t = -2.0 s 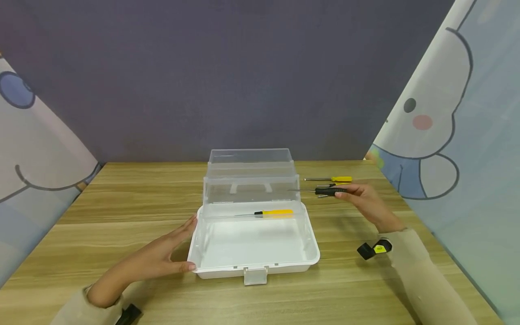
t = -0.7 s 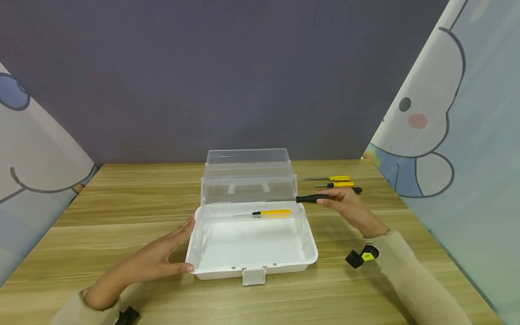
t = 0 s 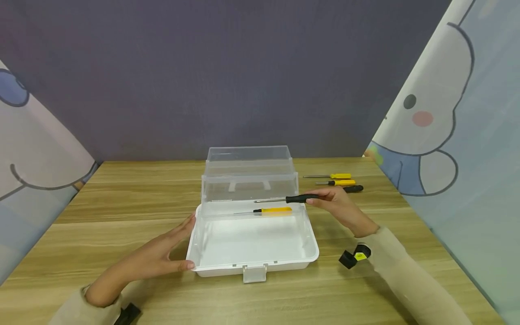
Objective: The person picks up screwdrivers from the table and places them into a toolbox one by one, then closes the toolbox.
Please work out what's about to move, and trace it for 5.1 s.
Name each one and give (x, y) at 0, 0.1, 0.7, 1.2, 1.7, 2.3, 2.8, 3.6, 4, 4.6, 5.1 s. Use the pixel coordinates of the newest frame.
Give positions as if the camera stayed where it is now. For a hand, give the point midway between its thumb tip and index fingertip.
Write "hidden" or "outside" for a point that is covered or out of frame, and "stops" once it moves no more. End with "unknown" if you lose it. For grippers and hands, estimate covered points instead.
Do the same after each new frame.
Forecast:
small black-handled screwdriver: (289, 200) (288, 200) (279, 202) (273, 200) (266, 200) (262, 202) (262, 202) (262, 203) stops
right hand: (306, 201) (305, 201) (296, 203) (289, 201) (282, 200) (277, 202) (276, 202) (276, 204) (276, 205) (274, 208) (273, 209)

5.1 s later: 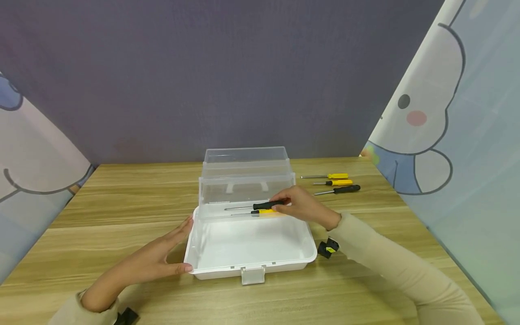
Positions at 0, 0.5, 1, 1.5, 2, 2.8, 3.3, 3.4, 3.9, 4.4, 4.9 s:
right hand: (271, 210) (270, 208) (270, 209) (274, 207) (283, 206) (299, 206) (308, 205) (311, 205) (319, 201) (324, 198) (331, 196)

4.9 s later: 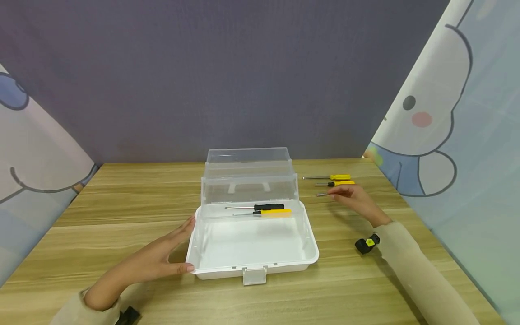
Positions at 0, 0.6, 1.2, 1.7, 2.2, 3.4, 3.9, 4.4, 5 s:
right hand: (333, 197) (338, 194) (340, 193) (345, 190) (351, 188) (356, 184) (359, 183) (359, 187) (358, 191)

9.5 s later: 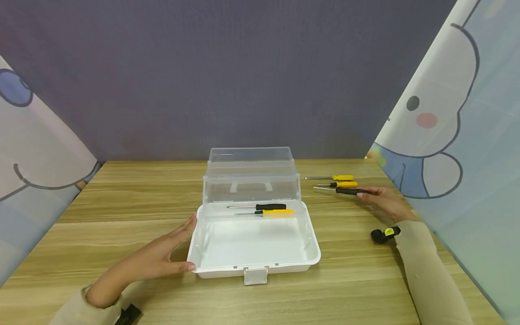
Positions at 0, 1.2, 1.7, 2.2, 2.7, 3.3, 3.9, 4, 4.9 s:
larger black-handled screwdriver: (340, 190) (333, 183) (332, 180) (332, 178) (332, 176) (327, 177) (320, 181) (318, 182) (303, 190)
right hand: (363, 194) (355, 186) (356, 185) (355, 182) (355, 180) (352, 180) (346, 183) (344, 184) (325, 190)

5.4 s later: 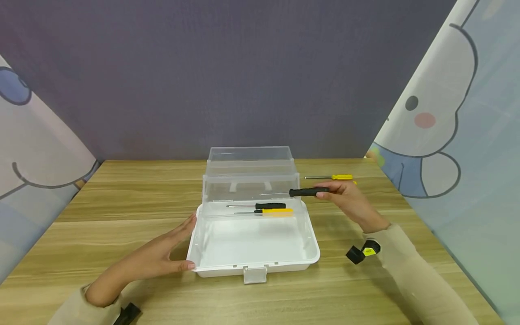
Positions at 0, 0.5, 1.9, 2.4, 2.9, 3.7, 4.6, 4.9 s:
larger black-handled screwdriver: (293, 192) (285, 194) (265, 197) (261, 196) (259, 196) stops
right hand: (315, 193) (308, 196) (286, 195) (282, 195) (278, 194) stops

